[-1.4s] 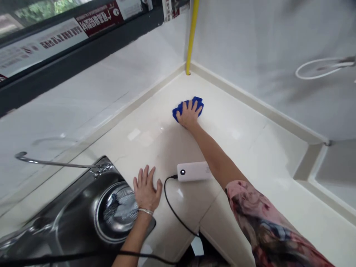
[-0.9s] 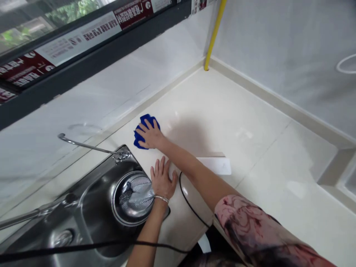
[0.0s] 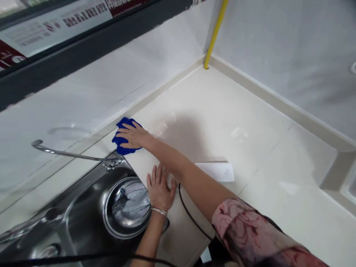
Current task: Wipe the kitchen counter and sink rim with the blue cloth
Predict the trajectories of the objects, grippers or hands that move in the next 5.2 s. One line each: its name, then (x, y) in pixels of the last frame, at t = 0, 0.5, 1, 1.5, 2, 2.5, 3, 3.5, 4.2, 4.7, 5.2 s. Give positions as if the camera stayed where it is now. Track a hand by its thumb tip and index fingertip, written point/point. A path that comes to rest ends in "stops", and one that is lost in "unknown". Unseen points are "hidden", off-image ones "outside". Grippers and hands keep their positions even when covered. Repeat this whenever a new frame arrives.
blue cloth: (127, 136) (185, 97) (244, 102) (304, 146) (236, 115) (218, 126) (274, 153) (250, 210) outside (338, 211) (292, 180)
left hand: (171, 179)/(167, 168) (170, 177)/(167, 164) (170, 176)/(166, 163) (171, 174)/(166, 163) (171, 175)/(167, 163) (170, 174)/(166, 162) (173, 172)/(167, 160) (176, 172)/(168, 159) (177, 172)/(169, 157) (178, 173)/(169, 157) (181, 174)/(171, 158)
right hand: (121, 144)/(117, 136) (178, 101)/(178, 93) (239, 101)/(242, 94) (297, 139)/(305, 135) (225, 113)/(234, 106) (213, 133)/(209, 122) (263, 156)/(267, 143) (240, 220)/(242, 200) outside (317, 198)/(336, 198) (283, 178)/(286, 165)

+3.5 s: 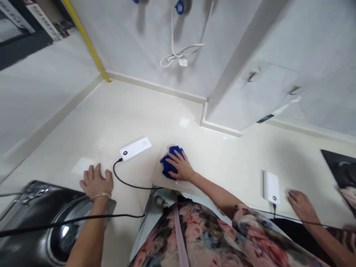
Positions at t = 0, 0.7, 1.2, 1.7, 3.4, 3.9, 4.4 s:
blue cloth: (172, 162) (242, 155) (211, 136) (188, 132) (239, 145) (220, 133) (201, 126)
right hand: (169, 172)/(166, 159) (235, 150)/(242, 147) (201, 135)/(210, 130) (182, 133)/(183, 126) (248, 139)/(247, 138) (216, 124)/(224, 125) (193, 126)/(203, 120)

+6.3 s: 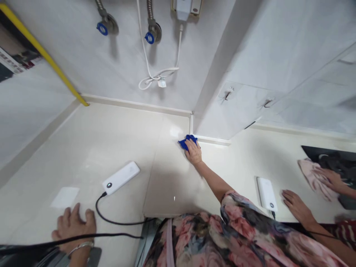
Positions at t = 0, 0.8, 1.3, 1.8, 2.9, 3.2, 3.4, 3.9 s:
blue cloth: (188, 142) (181, 158) (214, 196) (201, 186) (184, 156) (157, 140) (150, 133) (145, 129)
left hand: (88, 206)/(78, 204) (91, 207)/(81, 204) (94, 207)/(83, 201) (93, 208)/(82, 204) (86, 212)/(79, 207) (83, 214)/(77, 210) (84, 217)/(77, 211) (83, 220)/(75, 211)
right hand: (187, 150)/(185, 142) (174, 168)/(177, 156) (210, 207)/(210, 192) (193, 195)/(196, 181) (177, 163)/(180, 153) (151, 148)/(154, 139) (143, 139)/(145, 131) (138, 134)/(141, 126)

